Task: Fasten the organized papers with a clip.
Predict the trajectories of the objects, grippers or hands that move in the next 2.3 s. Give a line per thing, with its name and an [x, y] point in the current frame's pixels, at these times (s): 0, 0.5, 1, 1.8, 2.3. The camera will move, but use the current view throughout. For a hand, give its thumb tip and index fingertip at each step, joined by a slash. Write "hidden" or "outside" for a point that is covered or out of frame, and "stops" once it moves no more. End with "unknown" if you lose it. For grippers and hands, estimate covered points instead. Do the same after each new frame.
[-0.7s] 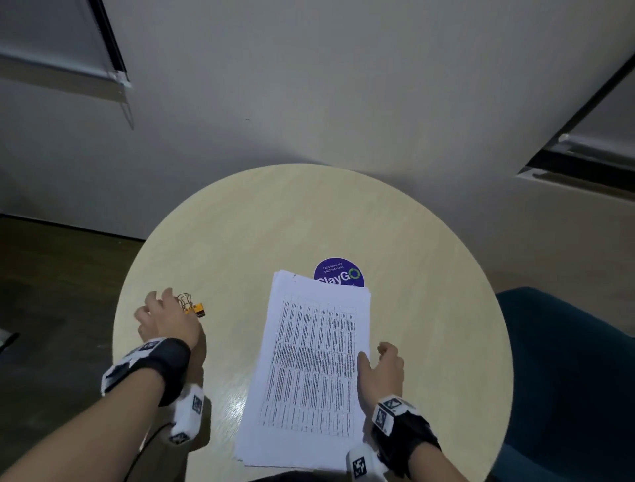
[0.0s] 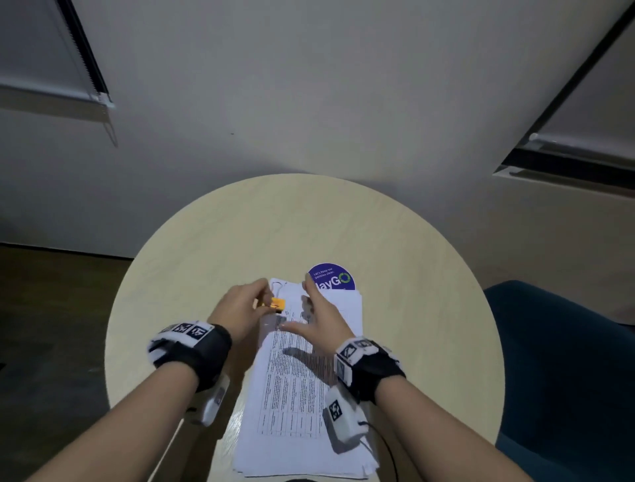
yellow binder clip: [277, 303] [333, 328] [335, 339] [340, 286] [338, 298]
stack of printed papers: [306, 378] [311, 377] [313, 385] stops
left hand: [269, 310]/[266, 305] [318, 305]/[311, 279] [305, 321]/[297, 302] [309, 302]/[305, 304] [313, 306]/[308, 303]
right hand: [280, 325]/[306, 275] [333, 325]/[342, 319] [333, 326]/[340, 328] [344, 286]/[347, 279] [338, 296]/[342, 287]

